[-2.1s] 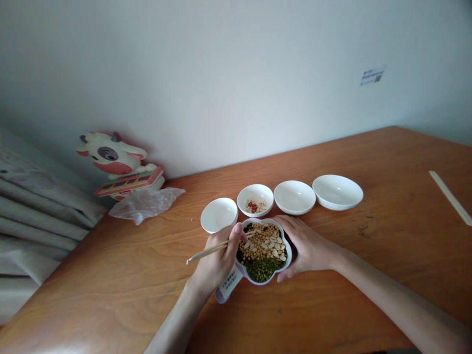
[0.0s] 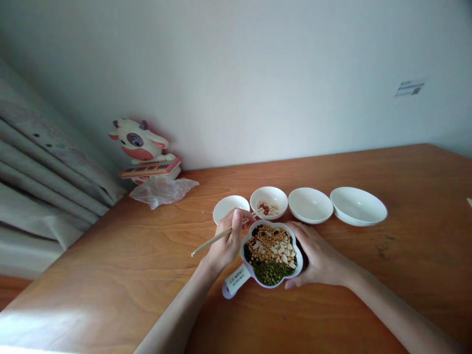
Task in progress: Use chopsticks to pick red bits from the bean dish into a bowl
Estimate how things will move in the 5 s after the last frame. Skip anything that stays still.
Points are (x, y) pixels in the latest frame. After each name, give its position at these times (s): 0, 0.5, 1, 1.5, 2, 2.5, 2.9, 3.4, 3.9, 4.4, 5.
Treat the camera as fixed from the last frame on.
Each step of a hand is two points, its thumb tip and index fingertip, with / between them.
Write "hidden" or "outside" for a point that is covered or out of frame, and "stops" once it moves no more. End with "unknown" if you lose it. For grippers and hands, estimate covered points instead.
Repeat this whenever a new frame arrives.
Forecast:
pair of wooden chopsticks: (224, 233) (226, 248) (229, 258) (230, 261) (233, 259) (234, 263) (234, 267) (229, 267) (229, 275) (234, 278) (234, 278)
left hand: (240, 211)/(254, 223) (247, 232)/(254, 248) (256, 244)/(255, 256) (260, 245)/(258, 257) (261, 240)/(257, 255) (261, 244)/(257, 257) (262, 246)/(256, 259) (258, 247)/(253, 259) (260, 252)/(253, 264) (264, 251)/(258, 262) (263, 250)/(258, 263)

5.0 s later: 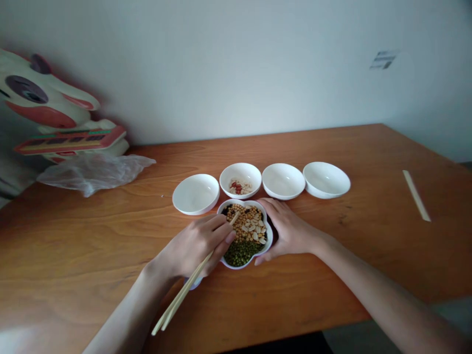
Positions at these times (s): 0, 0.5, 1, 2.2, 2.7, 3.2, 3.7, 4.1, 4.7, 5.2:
pair of wooden chopsticks: (199, 268) (198, 266) (196, 264) (200, 258) (203, 259) (206, 260) (206, 261) (205, 260) (203, 259) (197, 233)
left hand: (233, 233)/(228, 247) (230, 234)/(227, 248) (232, 233)/(226, 247) (230, 227)/(231, 242) (235, 230)/(228, 245) (237, 229)/(232, 242) (238, 228)/(232, 242) (237, 227)/(231, 242) (233, 227)/(230, 239) (220, 201)/(225, 212)

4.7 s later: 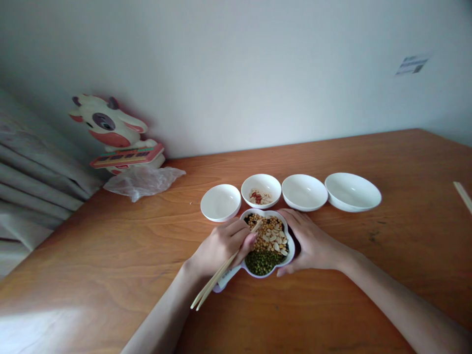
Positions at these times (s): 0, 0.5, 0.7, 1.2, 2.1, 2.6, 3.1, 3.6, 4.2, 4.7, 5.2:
pair of wooden chopsticks: (227, 264) (222, 238) (221, 237) (213, 250) (198, 241) (204, 243) (206, 247) (211, 249) (213, 244) (216, 243) (195, 251)
left hand: (254, 235)/(251, 247) (243, 210)/(246, 220) (245, 209)/(246, 221) (245, 226)/(244, 244) (231, 222)/(229, 246) (239, 227)/(232, 246) (242, 228)/(233, 245) (245, 234)/(238, 250) (244, 227)/(238, 249) (244, 229)/(237, 249) (220, 221)/(229, 238)

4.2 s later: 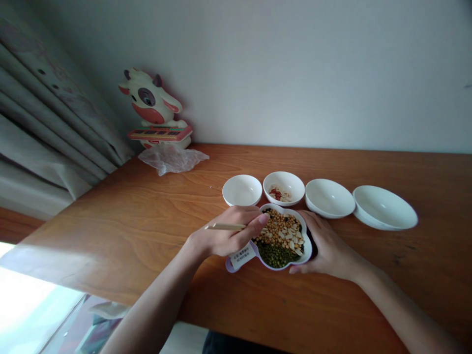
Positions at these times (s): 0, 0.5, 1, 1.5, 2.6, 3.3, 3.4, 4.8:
pair of wooden chopsticks: (236, 227) (239, 228) (223, 229) (257, 190) (277, 198) (272, 198) (269, 209) (248, 241)
left hand: (270, 218)/(257, 237) (269, 219)/(256, 238) (251, 206)/(252, 225) (288, 176)/(277, 197) (305, 210)/(281, 219) (305, 204)/(283, 215) (308, 212)/(286, 222) (278, 216)/(271, 234)

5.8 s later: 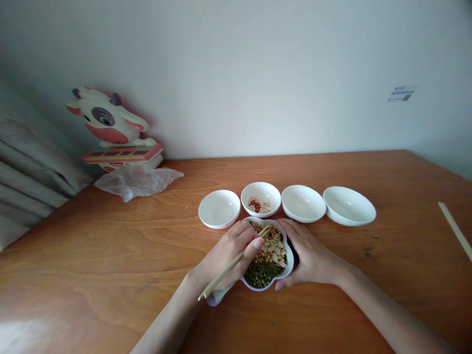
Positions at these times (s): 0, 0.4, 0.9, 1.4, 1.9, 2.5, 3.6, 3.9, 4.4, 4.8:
pair of wooden chopsticks: (234, 263) (233, 263) (231, 267) (229, 266) (228, 257) (231, 255) (230, 261) (231, 263) (229, 267) (222, 273)
left hand: (264, 238)/(255, 255) (264, 243)/(256, 255) (261, 245)/(253, 256) (259, 244)/(252, 257) (256, 233)/(251, 252) (258, 232)/(255, 249) (259, 236)/(252, 252) (261, 239)/(252, 254) (259, 244)/(251, 257) (252, 247)/(252, 254)

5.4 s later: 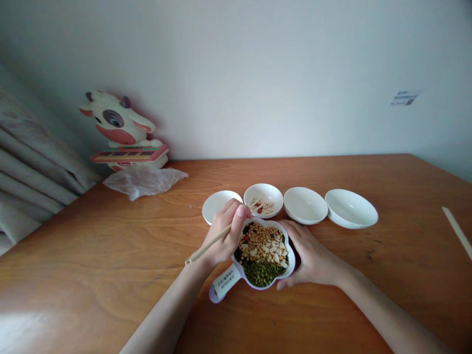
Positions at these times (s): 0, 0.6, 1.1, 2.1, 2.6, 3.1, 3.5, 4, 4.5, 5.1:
pair of wooden chopsticks: (220, 236) (212, 245) (224, 247) (228, 248) (231, 247) (230, 247) (228, 249) (228, 249) (225, 249) (224, 250)
left hand: (241, 208)/(250, 221) (243, 230)/(237, 250) (252, 230)/(245, 246) (257, 231)/(251, 245) (257, 231)/(251, 245) (257, 231)/(248, 246) (256, 231)/(247, 247) (255, 231)/(245, 249) stops

